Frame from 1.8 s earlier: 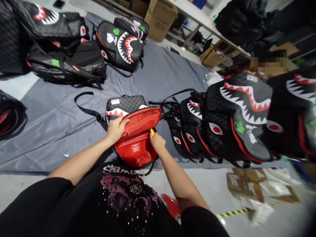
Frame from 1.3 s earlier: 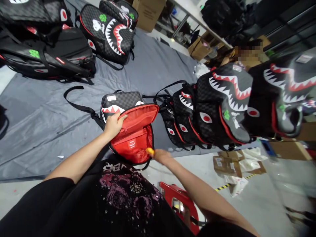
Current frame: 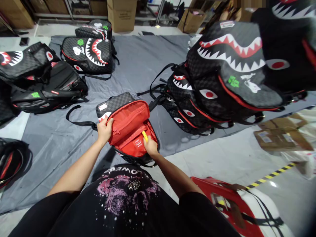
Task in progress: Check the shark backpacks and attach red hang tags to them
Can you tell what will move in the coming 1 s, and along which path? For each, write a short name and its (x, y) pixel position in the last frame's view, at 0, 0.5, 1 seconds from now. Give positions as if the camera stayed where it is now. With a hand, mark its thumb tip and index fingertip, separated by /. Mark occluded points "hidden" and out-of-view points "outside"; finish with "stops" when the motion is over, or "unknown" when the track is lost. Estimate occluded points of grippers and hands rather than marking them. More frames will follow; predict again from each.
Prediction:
right hand: (140, 143)/(143, 141) (145, 137)/(146, 140) (145, 136)/(144, 146)

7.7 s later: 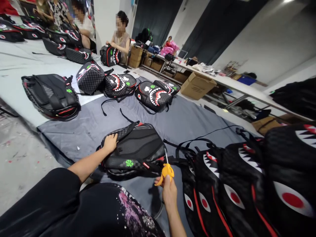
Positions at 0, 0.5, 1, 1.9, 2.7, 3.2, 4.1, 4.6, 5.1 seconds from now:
yellow air blow gun: (167, 172) (152, 155) (160, 151) (172, 179) (180, 195) (163, 195) (139, 196) (138, 201) (140, 189)
black checkered shark backpack: (133, 150) (132, 162) (132, 159) (132, 157) (136, 155) (136, 154) (136, 152) stops
left hand: (118, 142)/(117, 135) (116, 144)/(118, 154) (125, 161)/(125, 151) (135, 186)/(142, 176) (147, 185)/(148, 174) (116, 149)/(118, 152) (121, 148)/(127, 157) stops
right hand: (166, 176)/(160, 178) (150, 153)/(151, 158) (154, 153)/(157, 161) (173, 176)/(175, 184) (180, 193)/(180, 202) unknown

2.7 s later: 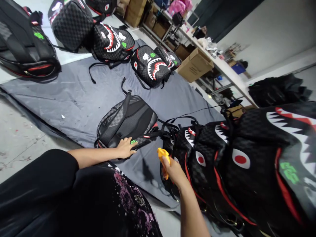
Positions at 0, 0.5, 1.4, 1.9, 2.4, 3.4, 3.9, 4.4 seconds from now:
yellow air blow gun: (163, 157) (149, 157) (127, 158) (126, 161) (129, 153) (134, 137) (132, 135) (122, 162)
black checkered shark backpack: (127, 125) (127, 125) (128, 122) (127, 120) stops
left hand: (136, 150)/(138, 142) (107, 119)/(109, 122) (113, 118)/(119, 127) stops

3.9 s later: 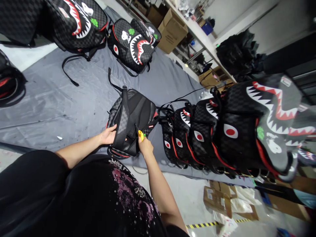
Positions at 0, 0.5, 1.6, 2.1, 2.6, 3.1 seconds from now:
yellow air blow gun: (141, 136) (140, 164) (126, 170) (130, 167) (144, 164) (135, 170)
black checkered shark backpack: (132, 122) (132, 122) (131, 123) (134, 120) (148, 121) (149, 134)
left hand: (117, 125)/(127, 133) (116, 125)/(127, 132) (121, 135)/(121, 136) (122, 147)/(129, 141) (152, 140)/(155, 127) (130, 157)/(126, 155)
right hand: (139, 137)/(142, 140) (140, 165)/(138, 166) (125, 174)/(125, 177) (127, 168)/(126, 170) (140, 168)/(142, 167) (133, 176)/(130, 176)

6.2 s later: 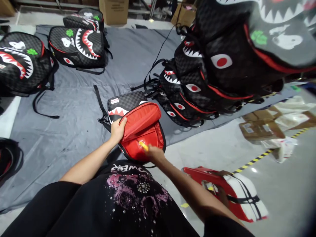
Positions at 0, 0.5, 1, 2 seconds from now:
yellow air blow gun: (144, 146) (145, 134) (149, 134) (153, 132)
right hand: (146, 148)/(149, 148) (141, 139)/(144, 137) (146, 139)/(148, 138) (149, 134)/(157, 138)

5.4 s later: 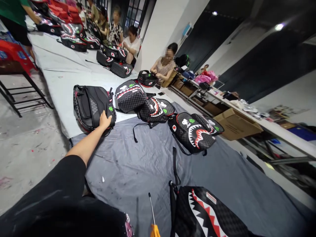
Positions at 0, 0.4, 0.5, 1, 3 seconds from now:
yellow air blow gun: hidden (143, 225) (144, 217) outside (168, 217)
black checkered shark backpack: (94, 107) (98, 103) (102, 101) (142, 172) (156, 232)
left hand: (111, 116)/(104, 111) (116, 113)/(112, 111) (121, 119)/(120, 117) (142, 229)/(143, 224) (137, 195)/(141, 182)

